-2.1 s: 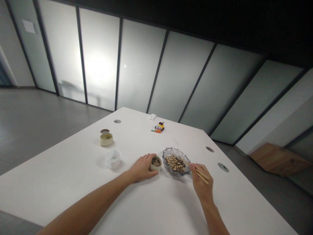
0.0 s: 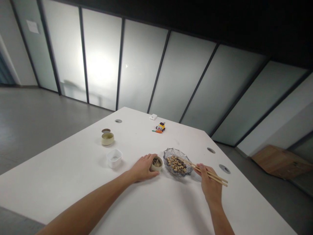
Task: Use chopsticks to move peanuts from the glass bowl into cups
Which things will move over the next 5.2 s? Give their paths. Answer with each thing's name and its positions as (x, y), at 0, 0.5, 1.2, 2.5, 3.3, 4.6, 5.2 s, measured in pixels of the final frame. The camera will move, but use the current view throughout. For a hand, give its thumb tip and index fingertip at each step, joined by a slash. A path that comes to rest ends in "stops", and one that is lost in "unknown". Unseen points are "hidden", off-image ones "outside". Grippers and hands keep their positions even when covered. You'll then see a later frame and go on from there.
pair of wooden chopsticks: (202, 170) (192, 171) (208, 173) (199, 171) (202, 169) (200, 171) (196, 171)
right hand: (201, 165)/(197, 167) (195, 166)/(190, 169) (206, 166)/(202, 168) (197, 165)/(194, 168) (206, 164)/(205, 167) (200, 167)/(196, 169) (193, 166)/(191, 169)

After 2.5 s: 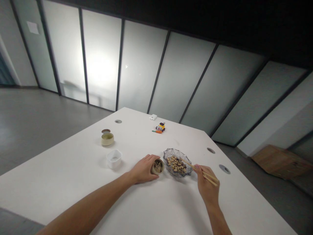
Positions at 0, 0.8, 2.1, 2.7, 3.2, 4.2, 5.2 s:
right hand: (197, 166)/(194, 169) (206, 164)/(205, 167) (200, 167)/(196, 169) (193, 167)/(191, 169) (194, 167)/(192, 170) (198, 165)/(195, 168) (200, 165)/(199, 168)

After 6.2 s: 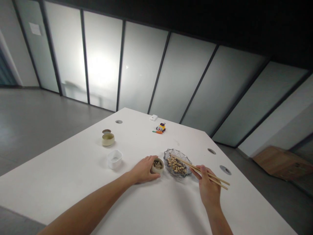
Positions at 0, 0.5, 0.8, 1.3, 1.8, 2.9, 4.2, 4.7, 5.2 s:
pair of wooden chopsticks: (202, 172) (198, 172) (195, 171) (198, 172) (193, 172) (197, 173) (199, 173) (202, 172) (205, 173)
right hand: (202, 166)/(197, 168) (197, 167)/(194, 167) (190, 169)/(189, 167) (195, 167)/(193, 168) (197, 167)/(193, 169) (195, 170)/(192, 171) (196, 169)/(194, 171) (205, 166)/(201, 170) (206, 166)/(199, 169)

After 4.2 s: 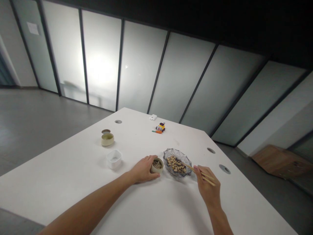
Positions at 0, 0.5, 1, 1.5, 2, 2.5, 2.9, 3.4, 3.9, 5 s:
pair of wooden chopsticks: (198, 172) (201, 171) (205, 173) (198, 173) (197, 172) (197, 172) (200, 172) (201, 173) (202, 174) (195, 172)
right hand: (196, 169)/(193, 170) (205, 166)/(200, 170) (205, 166)/(198, 168) (195, 167)/(193, 170) (196, 166)/(194, 170) (196, 167)/(193, 170) (202, 167)/(197, 169) unknown

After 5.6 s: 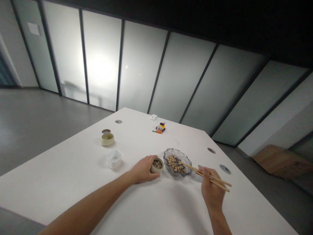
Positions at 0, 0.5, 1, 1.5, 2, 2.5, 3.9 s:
pair of wooden chopsticks: (204, 174) (206, 177) (205, 176) (202, 175) (207, 175) (201, 173) (212, 176)
right hand: (205, 169)/(200, 169) (208, 169)/(202, 173) (206, 169)/(200, 171) (201, 169)/(197, 173) (208, 168)/(202, 170) (207, 167)/(201, 171) (217, 168)/(208, 172)

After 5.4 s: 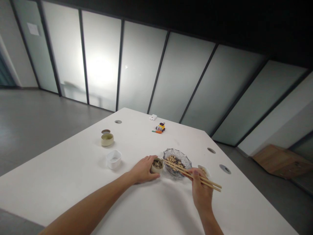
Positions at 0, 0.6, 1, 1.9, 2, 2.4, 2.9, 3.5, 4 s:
pair of wooden chopsticks: (193, 174) (205, 177) (199, 176) stops
right hand: (195, 170)/(188, 173) (204, 169)/(199, 172) (198, 169)/(194, 173) (197, 171)/(193, 173) (198, 171)/(193, 173) (197, 171)/(194, 174) (200, 171)/(195, 174) (199, 170)/(195, 174) (197, 171)/(194, 174)

